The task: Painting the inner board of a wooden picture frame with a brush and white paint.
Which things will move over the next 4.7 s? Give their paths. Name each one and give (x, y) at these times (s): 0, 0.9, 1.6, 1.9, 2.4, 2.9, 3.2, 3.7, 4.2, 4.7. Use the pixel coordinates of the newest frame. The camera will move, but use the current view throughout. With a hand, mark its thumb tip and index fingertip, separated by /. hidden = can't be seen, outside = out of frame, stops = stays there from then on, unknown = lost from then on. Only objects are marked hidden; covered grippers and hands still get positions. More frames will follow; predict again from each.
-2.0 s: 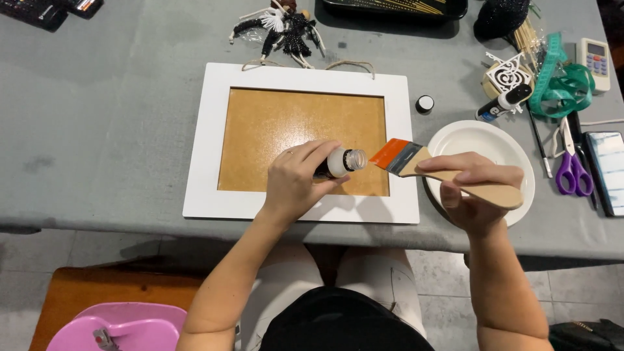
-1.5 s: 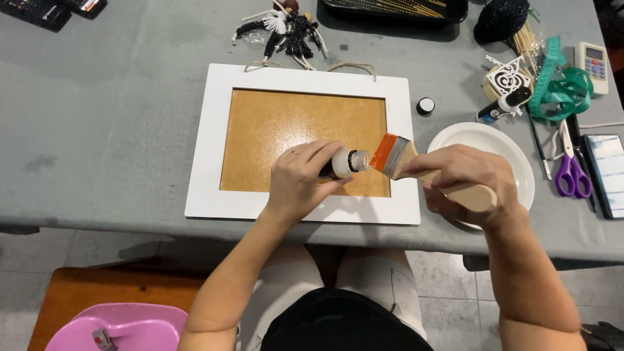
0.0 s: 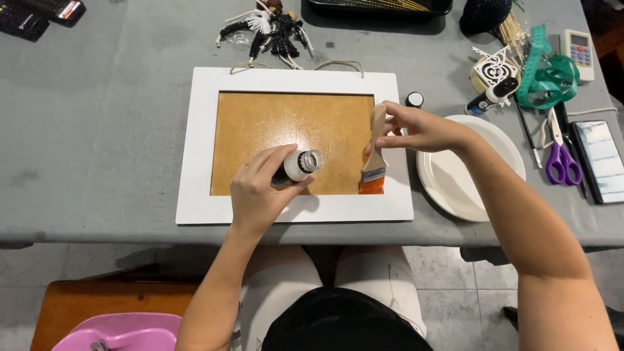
wooden paintbrush with orange bristles: (375, 152) (375, 148) (381, 148) (388, 140) (354, 169) (346, 176) (340, 184) (362, 171) (397, 120) (382, 152)
open paint bottle with black label: (295, 167) (292, 167) (294, 166) (295, 167) (293, 169) (271, 164) (256, 163) (258, 161) (252, 162) (263, 166)
left hand: (310, 179)/(296, 145) (308, 178)/(292, 146) (308, 179)/(294, 146) (311, 179)/(295, 147) (309, 179)/(293, 147) (292, 174)/(269, 142) (283, 170)/(255, 139) (283, 170)/(256, 140) (278, 168)/(248, 138) (288, 174)/(260, 141)
right hand: (373, 150)/(368, 133) (372, 143)/(371, 126) (380, 143)/(380, 126) (386, 136)/(393, 121) (346, 177)/(346, 158) (342, 184)/(345, 169) (337, 197)/(345, 184) (356, 182)/(363, 169) (395, 117)/(399, 105) (374, 148)/(379, 136)

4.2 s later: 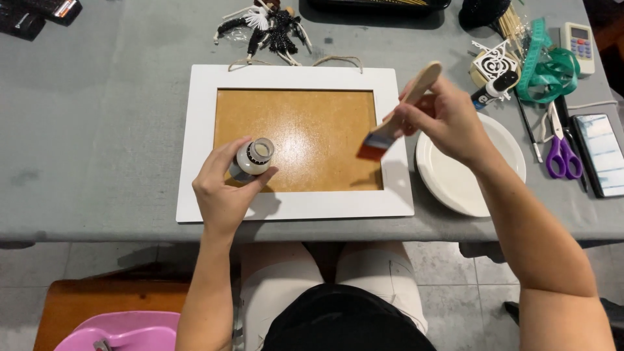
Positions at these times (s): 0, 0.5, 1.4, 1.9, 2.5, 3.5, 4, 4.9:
wooden paintbrush with orange bristles: (397, 116) (382, 149) (435, 126) (390, 150) (361, 139) (539, 174) (539, 176) (530, 169)
open paint bottle with black label: (252, 160) (263, 164) (284, 166) (221, 162) (181, 163) (425, 129) (435, 127) (426, 123)
left hand: (278, 166)/(248, 136) (289, 172)/(260, 139) (307, 177)/(285, 149) (246, 169)/(218, 143) (207, 168)/(174, 148) (434, 147)/(434, 109) (438, 144)/(436, 113) (427, 140)/(424, 111)
right hand: (396, 113)/(399, 101) (374, 145)/(379, 133) (442, 119)/(457, 118) (404, 139)/(411, 142) (374, 129)/(382, 131) (574, 184)/(559, 186) (571, 189)/(561, 191) (561, 179)/(552, 181)

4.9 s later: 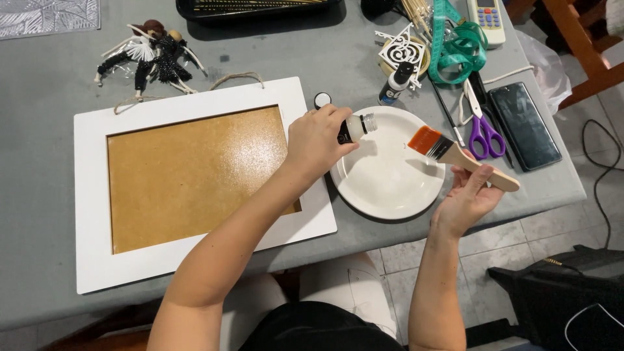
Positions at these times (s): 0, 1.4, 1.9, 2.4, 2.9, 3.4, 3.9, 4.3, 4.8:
wooden paintbrush with orange bristles: (462, 160) (460, 160) (457, 151) (436, 132) (425, 128) (408, 142) (398, 146) (411, 128) (405, 107)
open paint bottle with black label: (352, 129) (352, 128) (353, 129) (356, 125) (332, 55) (333, 50) (332, 53) (323, 51) (323, 51)
left hand: (358, 146)/(348, 116) (352, 149)/(347, 116) (353, 150)/(349, 115) (358, 144)/(353, 109) (351, 72)/(335, 44) (349, 65)/(335, 39) (350, 73)/(332, 36) (273, 69)/(275, 50) (81, 121)/(77, 107)
right hand: (490, 168)/(487, 168) (489, 168)/(483, 171) (487, 156)/(483, 160) (455, 125)/(456, 129) (434, 131)/(433, 121) (418, 145)/(415, 140) (398, 155)/(407, 146) (421, 122)/(429, 121) (423, 86)/(430, 93)

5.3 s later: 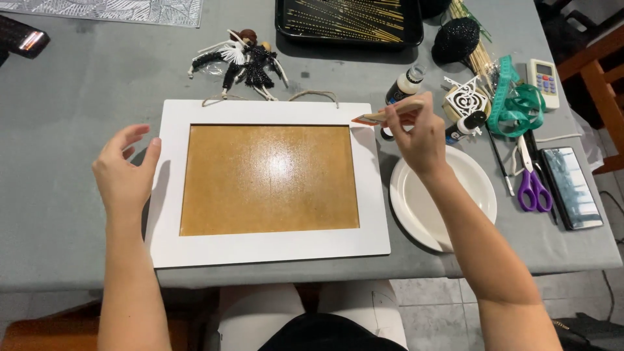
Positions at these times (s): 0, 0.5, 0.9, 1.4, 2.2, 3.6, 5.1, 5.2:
wooden paintbrush with orange bristles: (387, 114) (377, 114) (377, 101) (380, 94) (372, 99) (381, 84) (373, 114) (375, 127)
right hand: (388, 109)/(397, 109) (371, 116)/(382, 111) (372, 103)/(383, 97) (377, 91)/(387, 88) (369, 90)/(380, 90) (376, 78)/(388, 79) (367, 109)/(381, 110) (367, 121)/(383, 123)

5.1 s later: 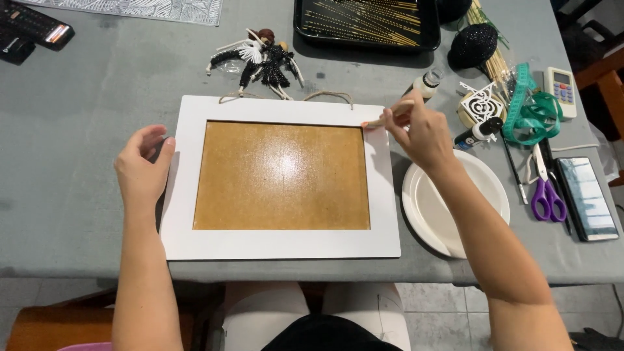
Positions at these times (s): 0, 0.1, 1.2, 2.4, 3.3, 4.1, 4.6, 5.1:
wooden paintbrush with orange bristles: (389, 117) (390, 130) (396, 87) (400, 156) (508, 161) (470, 160) (478, 160) (400, 140)
right hand: (383, 112)/(397, 113) (382, 124)/(398, 126) (393, 76)/(401, 80) (400, 138)/(409, 141) (517, 151)/(515, 142) (463, 153)/(476, 155) (471, 153)/(484, 155) (391, 126)/(410, 130)

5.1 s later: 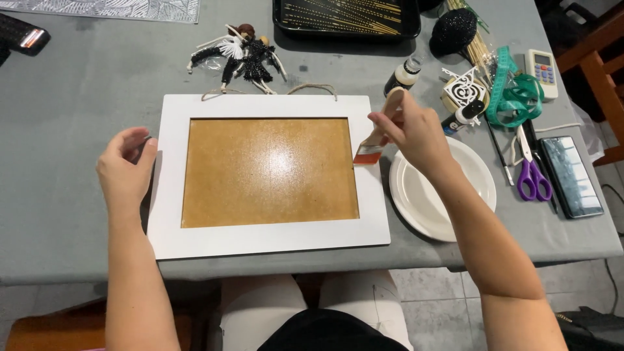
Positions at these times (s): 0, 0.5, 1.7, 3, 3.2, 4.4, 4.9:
wooden paintbrush with orange bristles: (381, 129) (374, 121) (395, 202) (387, 202) (399, 240) (450, 150) (393, 207)
right hand: (372, 115)/(390, 118) (369, 120)/(380, 118) (395, 187)/(406, 192) (381, 203)/(392, 207) (400, 236)/(407, 230) (445, 143)/(462, 139) (386, 203)/(407, 199)

